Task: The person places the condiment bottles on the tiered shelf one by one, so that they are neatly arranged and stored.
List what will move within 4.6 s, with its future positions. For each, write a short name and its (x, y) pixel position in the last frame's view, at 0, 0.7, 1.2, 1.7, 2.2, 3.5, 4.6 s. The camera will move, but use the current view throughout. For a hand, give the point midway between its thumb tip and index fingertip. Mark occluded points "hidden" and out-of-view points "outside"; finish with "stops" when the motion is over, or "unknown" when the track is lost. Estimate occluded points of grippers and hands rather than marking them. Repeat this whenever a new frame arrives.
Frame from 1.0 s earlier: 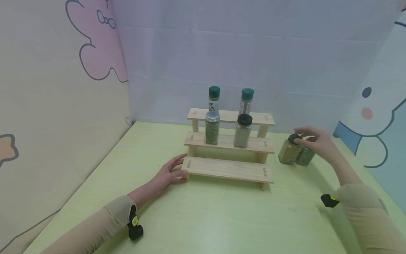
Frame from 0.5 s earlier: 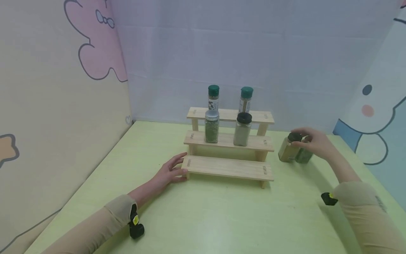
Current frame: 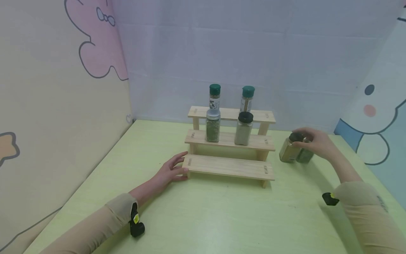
black-lidded jar of brown spice: (291, 147) (290, 150) (291, 146) (290, 142) (271, 150) (216, 156) (211, 154)
right hand: (291, 138) (291, 140) (291, 136) (290, 131) (270, 139) (211, 145) (206, 143)

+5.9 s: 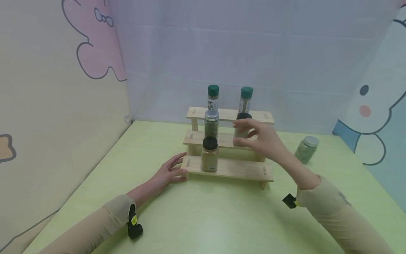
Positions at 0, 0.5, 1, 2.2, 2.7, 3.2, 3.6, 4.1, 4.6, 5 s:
silver-lidded jar of green herbs: (306, 150) (306, 150) (306, 150) (306, 150) (306, 150) (306, 150) (306, 150) (304, 150) (299, 140) (291, 137)
right hand: (233, 133) (263, 115) (286, 115) (306, 128) (308, 135) (307, 139) (306, 139) (302, 140) (298, 130) (291, 126)

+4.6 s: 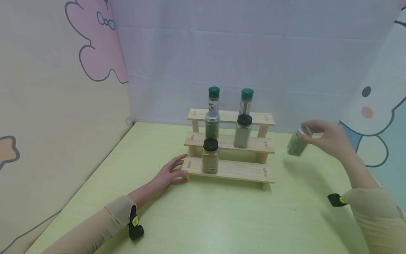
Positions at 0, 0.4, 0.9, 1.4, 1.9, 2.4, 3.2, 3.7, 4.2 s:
silver-lidded jar of green herbs: (299, 141) (290, 138) (276, 147) (259, 160) (245, 162) (239, 162) stops
right hand: (299, 131) (292, 127) (276, 138) (259, 152) (245, 154) (240, 152) (240, 152) (240, 152) (268, 157)

